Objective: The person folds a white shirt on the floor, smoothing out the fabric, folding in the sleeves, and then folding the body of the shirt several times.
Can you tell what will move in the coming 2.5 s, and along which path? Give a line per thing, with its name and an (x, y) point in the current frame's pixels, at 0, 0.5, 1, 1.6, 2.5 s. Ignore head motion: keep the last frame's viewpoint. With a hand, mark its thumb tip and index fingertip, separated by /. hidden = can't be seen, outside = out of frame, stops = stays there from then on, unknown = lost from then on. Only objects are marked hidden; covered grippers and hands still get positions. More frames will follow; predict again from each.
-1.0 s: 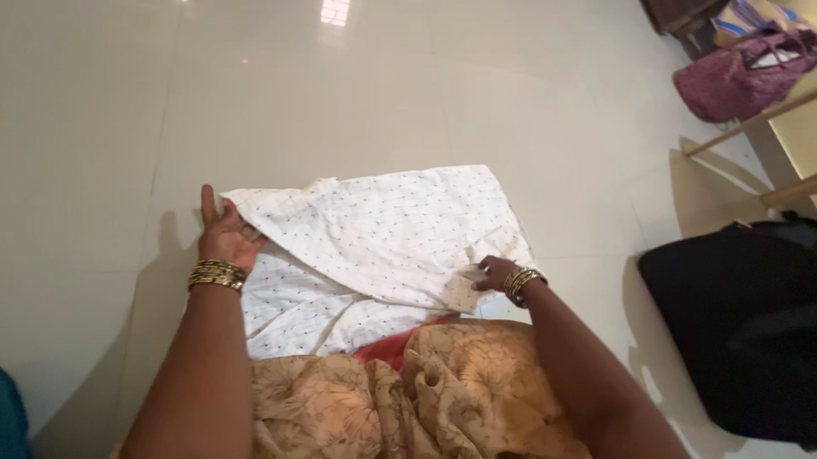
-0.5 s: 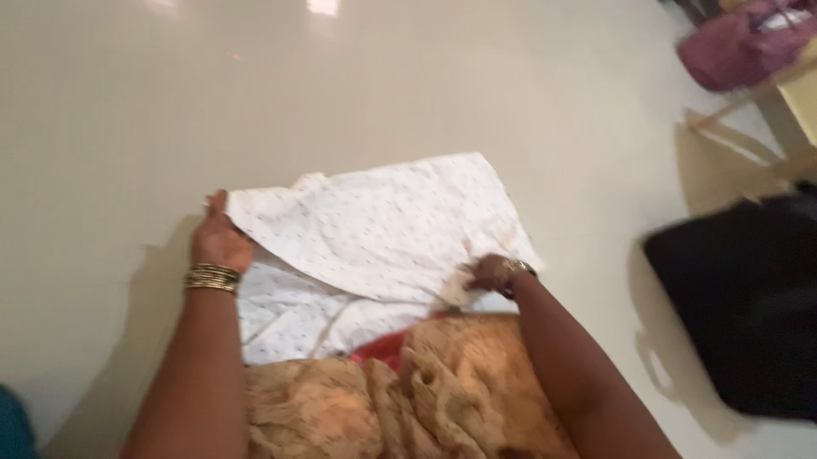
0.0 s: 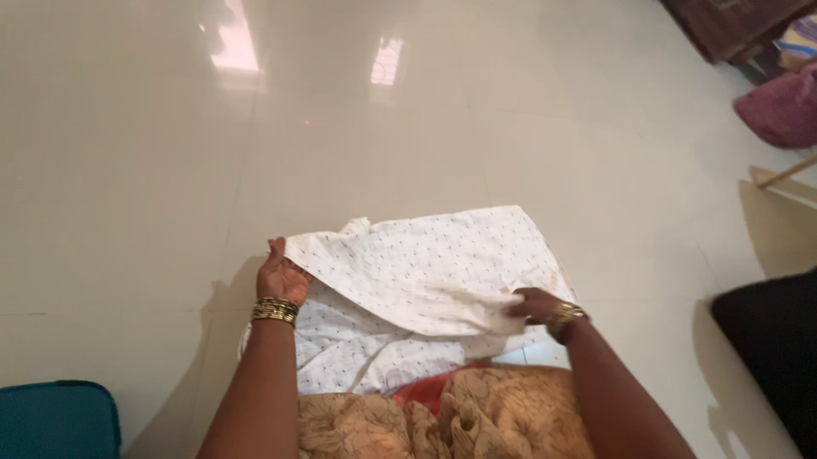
left hand: (270, 242)/(284, 236) (288, 250)/(283, 248) (291, 262)/(285, 260) (334, 292)/(329, 264) (345, 292)/(332, 260)
right hand: (508, 310)/(515, 296) (528, 244)/(540, 236) (529, 255)/(534, 243) (526, 251)/(534, 240) (465, 264)/(473, 241)

